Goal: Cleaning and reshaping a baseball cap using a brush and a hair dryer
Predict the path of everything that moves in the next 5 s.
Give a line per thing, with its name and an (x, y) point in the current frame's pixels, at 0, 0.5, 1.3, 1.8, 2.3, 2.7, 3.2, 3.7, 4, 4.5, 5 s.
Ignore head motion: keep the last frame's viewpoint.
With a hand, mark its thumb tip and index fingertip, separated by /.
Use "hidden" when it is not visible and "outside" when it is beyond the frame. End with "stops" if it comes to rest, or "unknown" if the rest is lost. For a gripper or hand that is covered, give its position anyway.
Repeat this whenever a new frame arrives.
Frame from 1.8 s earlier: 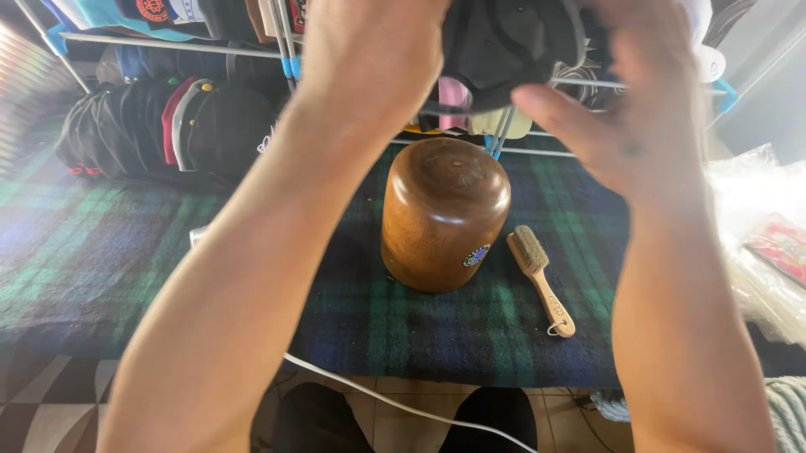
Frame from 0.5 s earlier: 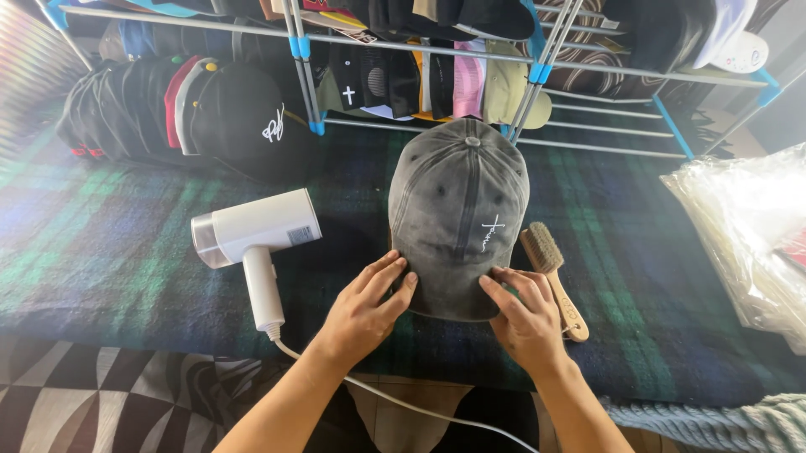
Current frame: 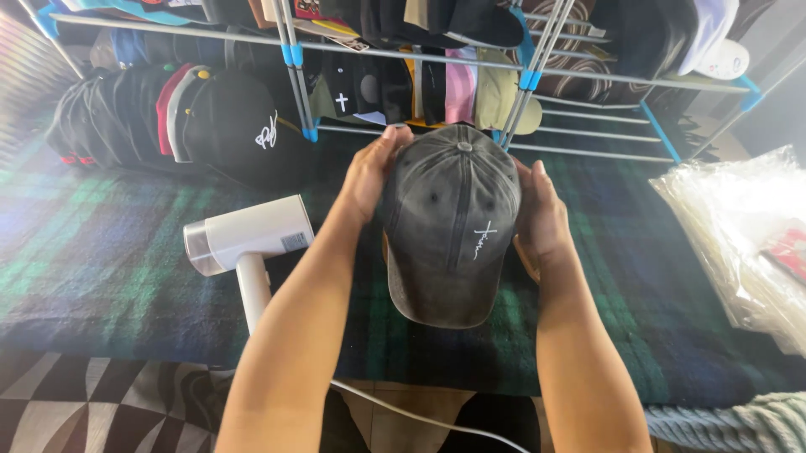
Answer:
gray baseball cap with white script: (451, 224) (454, 226) (456, 226) (455, 226) (457, 229) (455, 227) (455, 228) (460, 228) (460, 226) (456, 229) (467, 235)
white handheld dryer with cord: (249, 239) (249, 239) (249, 239) (238, 249) (229, 140) (358, 69) (284, 116) (295, 204) (299, 227) (348, 118) (420, 173)
left hand: (390, 129)/(407, 131) (399, 140)/(418, 169) (301, 187)/(300, 202) (273, 276)/(253, 284) (271, 211)/(252, 204) (350, 131)/(344, 122) (326, 164)/(318, 149) (337, 250)/(323, 250) (329, 268)/(315, 266) (350, 177)/(330, 139) (368, 247)/(344, 199)
right hand: (546, 168)/(511, 159) (524, 175)/(507, 177) (542, 187)/(512, 172) (531, 190)/(505, 185) (536, 181)/(504, 168) (535, 177)/(498, 164) (531, 180)/(506, 176) (538, 180)/(501, 179) (536, 179)/(495, 180) (530, 177)/(504, 175) (533, 180)/(514, 178)

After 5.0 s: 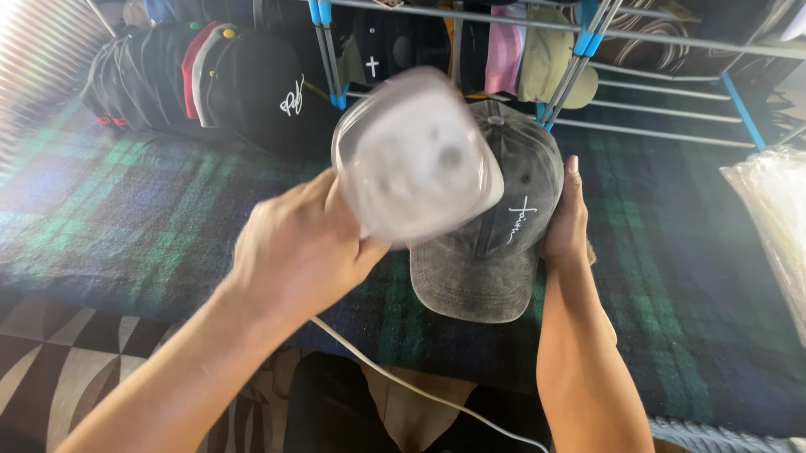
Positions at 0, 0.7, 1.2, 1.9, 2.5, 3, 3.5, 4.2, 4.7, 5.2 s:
gray baseball cap with white script: (494, 220) (489, 207) (487, 210) (488, 209) (492, 210) (483, 209) (484, 219) (489, 203) (472, 210) (472, 210)
white handheld dryer with cord: (416, 164) (387, 276) (338, 246) (375, 266) (375, 284) (360, 264) (404, 125) (401, 278) (271, 213) (649, 250)
left hand: (380, 230)/(357, 176) (340, 271)/(348, 254) (306, 284)/(300, 246) (331, 242)/(342, 240) (324, 252)/(332, 248) (311, 245)/(321, 239) (368, 206)/(354, 132) (360, 245)/(350, 247) (302, 256)/(262, 237) (567, 345)/(552, 258)
right hand: (576, 164)/(554, 159) (565, 162)/(548, 155) (567, 174)/(572, 160) (568, 173)/(576, 160) (572, 174)/(576, 161) (562, 174)/(568, 156) (574, 167)/(562, 164) (575, 166)/(559, 161) (581, 166)/(571, 156) (559, 320)/(556, 263)

